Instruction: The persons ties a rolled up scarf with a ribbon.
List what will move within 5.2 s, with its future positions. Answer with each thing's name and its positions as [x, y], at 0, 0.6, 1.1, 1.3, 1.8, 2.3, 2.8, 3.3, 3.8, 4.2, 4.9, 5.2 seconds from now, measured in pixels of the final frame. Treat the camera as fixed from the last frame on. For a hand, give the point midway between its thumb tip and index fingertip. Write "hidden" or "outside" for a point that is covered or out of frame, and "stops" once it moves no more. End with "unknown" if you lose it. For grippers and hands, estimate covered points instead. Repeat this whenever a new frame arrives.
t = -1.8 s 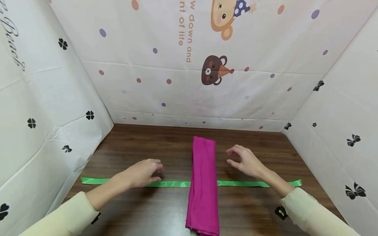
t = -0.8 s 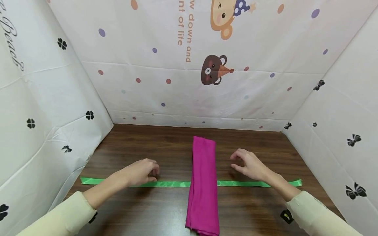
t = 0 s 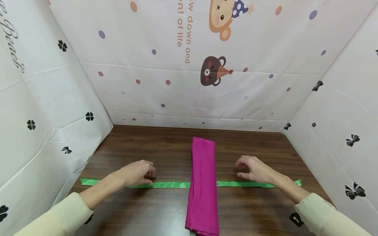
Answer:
left hand: [153, 185] [150, 188] [148, 187] [148, 187] [147, 187] [148, 186] [150, 180] [152, 173] [152, 172] [153, 170] [155, 170] [156, 170]
right hand: [239, 173] [248, 182] [252, 187] [253, 188] [253, 188] [254, 187] [257, 182] [255, 179] [254, 176] [251, 175] [250, 172] [249, 170]

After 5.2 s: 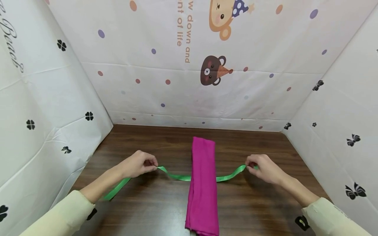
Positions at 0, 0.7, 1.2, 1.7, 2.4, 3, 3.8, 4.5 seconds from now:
left hand: [156, 170] [162, 164] [163, 161] [162, 153] [168, 149] [171, 151] [178, 147] [187, 147]
right hand: [249, 170] [241, 165] [239, 161] [239, 155] [234, 155] [233, 156] [227, 151] [220, 149]

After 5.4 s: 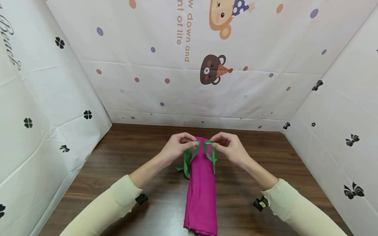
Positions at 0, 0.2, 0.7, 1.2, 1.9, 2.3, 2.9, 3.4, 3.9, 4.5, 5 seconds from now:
green satin ribbon: [194, 153] [198, 151] [204, 150] [202, 150] [201, 149] [201, 149] [201, 151] [199, 154] [198, 155] [198, 159] [200, 161]
left hand: [198, 143] [199, 145] [203, 151] [202, 147] [200, 145] [201, 146] [198, 144] [195, 142] [191, 138] [183, 139] [175, 138]
right hand: [213, 144] [211, 144] [210, 144] [206, 145] [204, 146] [203, 148] [208, 149] [213, 150] [216, 150] [221, 150] [226, 150]

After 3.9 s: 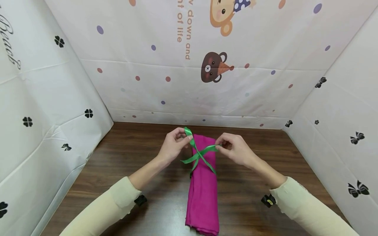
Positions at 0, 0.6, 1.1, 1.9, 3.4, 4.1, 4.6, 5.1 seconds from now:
green satin ribbon: [200, 154] [200, 158] [202, 160] [202, 164] [201, 166] stops
left hand: [192, 137] [184, 138] [176, 137] [167, 139] [149, 149] [145, 156] [142, 159] [141, 159]
right hand: [218, 148] [222, 148] [227, 149] [234, 150] [244, 157] [248, 163] [248, 165] [252, 165]

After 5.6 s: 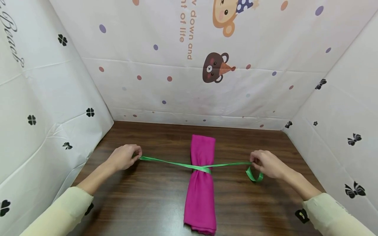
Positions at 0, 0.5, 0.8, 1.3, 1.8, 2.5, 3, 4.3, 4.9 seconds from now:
left hand: [139, 159] [139, 160] [141, 160] [141, 159] [143, 155] [143, 156] [144, 157] [147, 161] [147, 161]
right hand: [255, 165] [257, 165] [259, 163] [262, 160] [265, 151] [264, 153] [263, 154] [257, 172] [255, 172]

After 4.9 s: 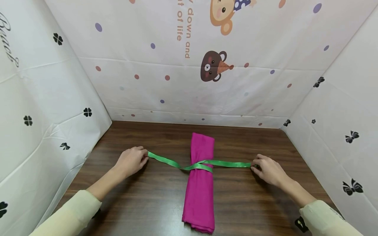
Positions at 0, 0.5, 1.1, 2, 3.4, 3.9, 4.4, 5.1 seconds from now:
left hand: [146, 160] [144, 160] [148, 160] [154, 160] [155, 158] [157, 158] [161, 152] [168, 144]
right hand: [254, 170] [256, 165] [256, 164] [257, 168] [256, 166] [252, 164] [249, 156] [241, 149]

